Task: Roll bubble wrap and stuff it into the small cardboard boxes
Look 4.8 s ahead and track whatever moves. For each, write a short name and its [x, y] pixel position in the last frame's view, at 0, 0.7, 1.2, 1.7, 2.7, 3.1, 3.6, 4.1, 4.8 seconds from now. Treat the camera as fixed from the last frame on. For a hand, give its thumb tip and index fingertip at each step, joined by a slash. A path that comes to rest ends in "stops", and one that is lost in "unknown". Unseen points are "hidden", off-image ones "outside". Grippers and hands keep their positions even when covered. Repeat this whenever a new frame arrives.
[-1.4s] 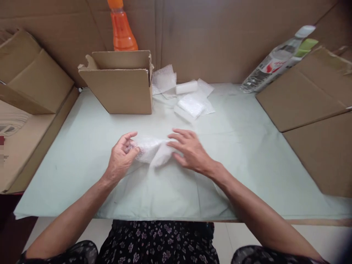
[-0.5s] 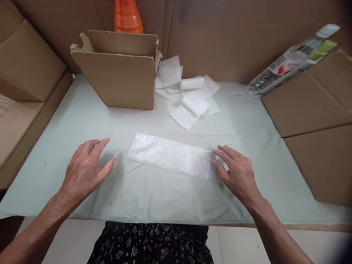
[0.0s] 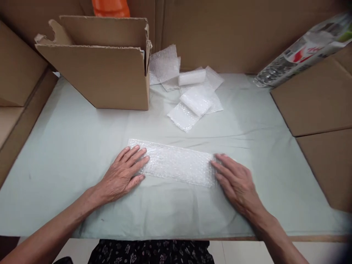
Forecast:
long bubble wrap strip: [172, 163] [174, 173] [161, 192] [156, 163] [160, 164] [162, 174] [158, 181] [178, 162] [139, 148]
cardboard box with white carton: [105, 66] [105, 66] [105, 66] [105, 66] [105, 66] [105, 66] [105, 66] [110, 70] [126, 132]
left hand: [141, 173]/[151, 158] [116, 161]/[114, 149] [138, 145]/[151, 127] [141, 182]/[144, 161] [147, 181]/[150, 164] [148, 179]/[154, 163] [151, 185]/[142, 157] [106, 85]/[90, 43] [113, 154]/[133, 147]
right hand: [214, 174]/[207, 163] [223, 178]/[223, 169] [173, 233]/[167, 209] [193, 230]/[173, 207] [166, 190]/[160, 184] [171, 196]/[167, 184] [168, 190]/[164, 175] [182, 170]/[177, 165] unknown

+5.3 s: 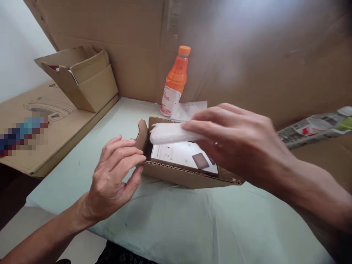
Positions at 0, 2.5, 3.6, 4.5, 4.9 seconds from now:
long bubble wrap strip: [173, 133] [195, 164] hidden hidden hidden
cardboard box with white carton: [184, 160] [158, 161] [60, 117] [49, 114] [64, 118]
left hand: [138, 165]/[148, 161] [133, 196]/[122, 173] [46, 142]/[7, 130] [50, 141]/[16, 128] [117, 169]/[114, 157]
right hand: [189, 133]/[183, 134] [190, 188]/[188, 172] [80, 112]/[86, 111] [93, 126]/[89, 110] [150, 154]/[147, 148]

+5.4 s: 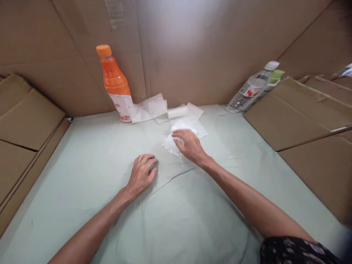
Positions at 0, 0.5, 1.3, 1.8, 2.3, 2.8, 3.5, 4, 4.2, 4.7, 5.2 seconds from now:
square bubble wrap sheet: [150, 109] [151, 113] [157, 182] [149, 200] [135, 193] [136, 195] [136, 195] [148, 186] [146, 186] [144, 184] [144, 193]
cardboard box with red snack packets: [325, 169] [325, 169] outside [274, 252] [105, 134] [112, 122] [117, 115] [115, 121] stops
left hand: [152, 168]/[157, 163] [134, 152]/[129, 143] [136, 199]/[142, 197] [125, 196]/[124, 179] [112, 173]/[103, 155] [100, 147]/[89, 138] [109, 148]/[96, 133] [141, 191]/[140, 171] [143, 188]/[142, 169] [124, 210]/[131, 194] [114, 213]/[117, 197]
right hand: [173, 139]/[169, 137] [164, 121]/[160, 121] outside [280, 230]/[263, 212] [111, 120]/[117, 126] [146, 133]/[145, 120] [151, 137]/[148, 127] [174, 155]/[170, 147] [161, 178]/[153, 169] [191, 192]/[178, 188] [175, 195]/[169, 193]

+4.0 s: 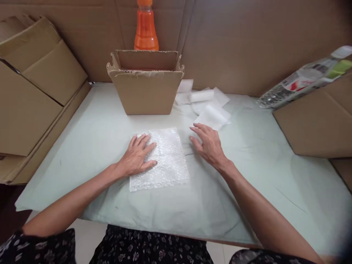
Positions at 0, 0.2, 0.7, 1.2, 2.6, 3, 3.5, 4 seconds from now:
square bubble wrap sheet: [159, 159] [159, 158] [158, 156] [158, 162] [163, 172] [162, 164] [161, 164] [161, 176]
left hand: [155, 161]/[155, 144] [158, 158]/[159, 142] [139, 171]/[146, 160] [133, 169]/[135, 159] [142, 190]/[164, 179] [152, 183]/[157, 168] [153, 185]/[159, 172] [150, 180]/[154, 171]
right hand: [193, 136]/[190, 128] [177, 152]/[170, 143] [202, 171]/[190, 166] [191, 167]/[184, 166] [177, 188]/[170, 182] [180, 192]/[180, 169] [173, 175]/[169, 163] [168, 184]/[162, 173]

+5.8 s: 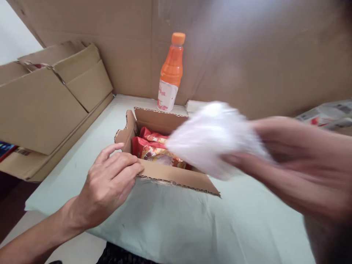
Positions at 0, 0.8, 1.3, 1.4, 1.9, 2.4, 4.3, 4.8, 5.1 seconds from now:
square bubble wrap sheet: [215, 139] [156, 152] [170, 134] [187, 138] hidden hidden hidden hidden hidden
cardboard box with red snack packets: [162, 154] [161, 145] [178, 134] [202, 136] [123, 114] [107, 90] [117, 96] stops
cardboard box with purple-white packs: [334, 164] [334, 164] [334, 164] [334, 164] [334, 164] hidden hidden [182, 162] [176, 132]
left hand: [130, 169]/[143, 169] [124, 160]/[120, 144] [151, 155]/[145, 137] [162, 162]/[156, 139] [121, 149]/[108, 134] [119, 124]/[107, 113] [225, 227]/[225, 192] [163, 179]/[154, 168] [162, 151]/[152, 142]
right hand: [205, 150]/[203, 143] [178, 144]/[169, 141] [197, 161]/[200, 157] [210, 162]/[213, 159] [145, 124]/[149, 113] [123, 122]/[127, 107] unknown

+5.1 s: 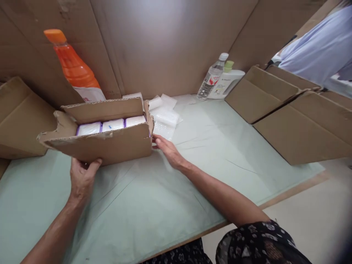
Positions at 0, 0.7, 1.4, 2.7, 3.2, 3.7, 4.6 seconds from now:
cardboard box with purple-white packs: [105, 133] [108, 133] [108, 133] [108, 133] [123, 117] [128, 113] [128, 113]
narrow bubble wrap strip: [165, 123] [200, 131] [128, 192] [135, 185] [135, 185] [149, 183] [118, 199]
left hand: [103, 158]/[91, 153] [122, 184]/[99, 164] [113, 188]/[114, 170] [93, 169]/[89, 154] [102, 151]/[97, 141] [109, 183]/[109, 174] [114, 188]/[115, 170]
right hand: [156, 139]/[148, 133] [225, 136]/[220, 135] [191, 174]/[190, 173] [175, 152]/[173, 144] [160, 135]/[159, 130] [177, 158]/[178, 155] [119, 182]/[120, 172]

